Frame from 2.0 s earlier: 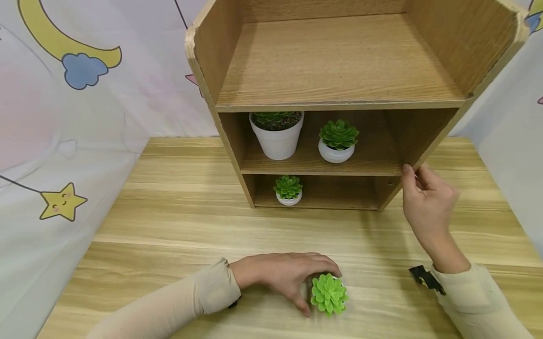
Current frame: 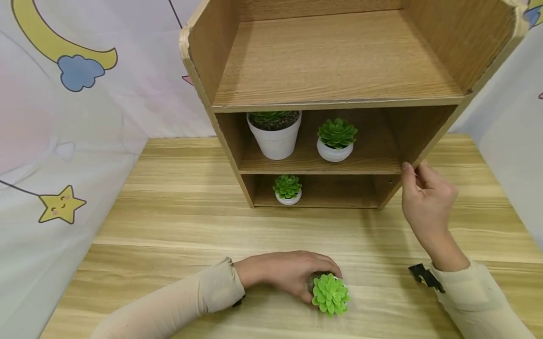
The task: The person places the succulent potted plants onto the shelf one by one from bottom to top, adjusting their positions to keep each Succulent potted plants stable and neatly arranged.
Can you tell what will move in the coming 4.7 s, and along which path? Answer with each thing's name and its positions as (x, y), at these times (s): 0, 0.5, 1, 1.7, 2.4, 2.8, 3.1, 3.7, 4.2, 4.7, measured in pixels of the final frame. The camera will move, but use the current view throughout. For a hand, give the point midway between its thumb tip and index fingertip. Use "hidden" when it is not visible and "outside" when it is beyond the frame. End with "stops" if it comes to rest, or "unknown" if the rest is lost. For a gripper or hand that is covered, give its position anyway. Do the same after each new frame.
light green succulent in small white pot: (331, 294) (335, 286) (340, 278) (345, 264) (350, 247) (354, 234) (358, 229) (359, 215) (363, 205) (367, 197)
left hand: (323, 289) (326, 282) (331, 277) (336, 262) (340, 246) (344, 235) (347, 230) (349, 217) (352, 207) (356, 201)

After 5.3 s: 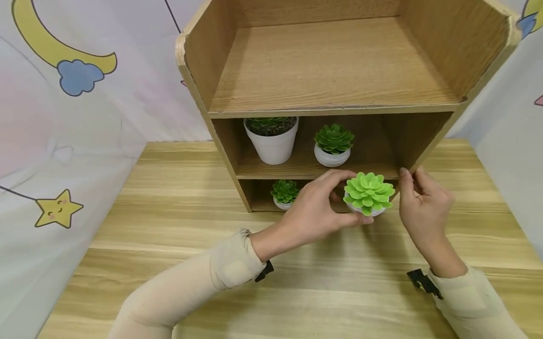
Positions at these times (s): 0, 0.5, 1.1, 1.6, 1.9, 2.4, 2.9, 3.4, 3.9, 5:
light green succulent in small white pot: (368, 195) (368, 190) (372, 184) (375, 181) (378, 179) (386, 176) (384, 170) (383, 163) (385, 159) (395, 154)
left hand: (358, 198) (358, 193) (361, 187) (364, 184) (367, 182) (374, 180) (373, 176) (373, 170) (375, 167) (384, 163)

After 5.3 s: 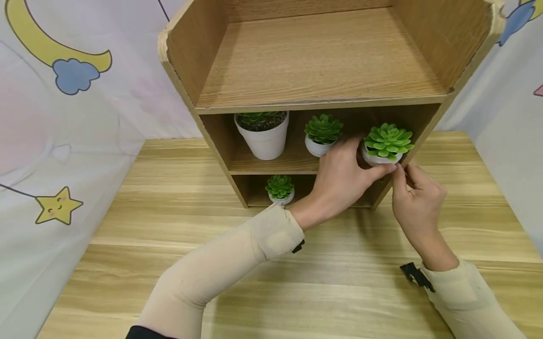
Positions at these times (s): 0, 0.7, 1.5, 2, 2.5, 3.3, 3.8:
left hand: (376, 154) (375, 150) (372, 148) (371, 148) (370, 151) (369, 153) (364, 159)

